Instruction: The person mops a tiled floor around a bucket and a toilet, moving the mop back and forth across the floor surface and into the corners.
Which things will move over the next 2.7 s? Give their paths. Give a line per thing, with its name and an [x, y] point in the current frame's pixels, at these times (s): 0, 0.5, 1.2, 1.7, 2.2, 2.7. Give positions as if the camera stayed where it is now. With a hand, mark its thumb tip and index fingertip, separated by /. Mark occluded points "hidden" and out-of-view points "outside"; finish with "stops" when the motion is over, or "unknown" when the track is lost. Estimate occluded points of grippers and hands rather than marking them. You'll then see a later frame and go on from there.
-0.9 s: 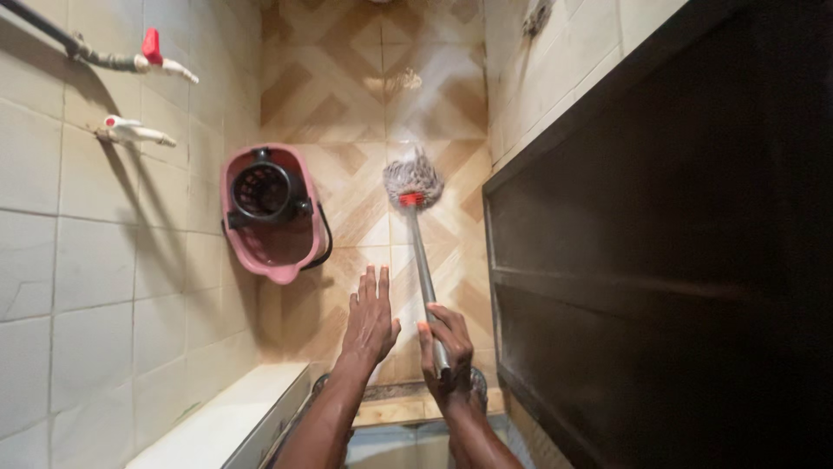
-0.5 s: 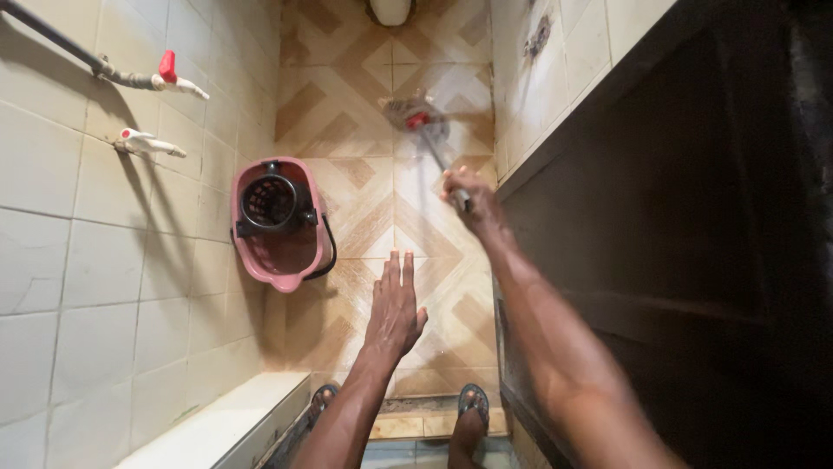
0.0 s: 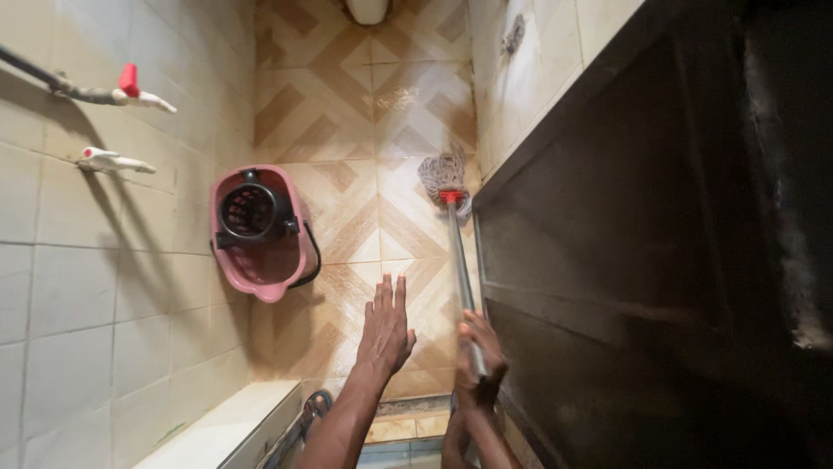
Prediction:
string mop with metal handle and red collar: [457, 245] [447, 147] [388, 261] [428, 167] [469, 263] [396, 213]
left hand: [413, 332]/[397, 275] [401, 314]/[376, 257] [373, 353]/[349, 297] [372, 310]/[366, 253] [405, 354]/[408, 299] [396, 348]/[382, 291]
right hand: [464, 327]/[460, 323] [497, 161]/[488, 163] [436, 334]/[436, 330] [439, 232]/[439, 228] [521, 337]/[521, 328] [478, 247]/[465, 257]

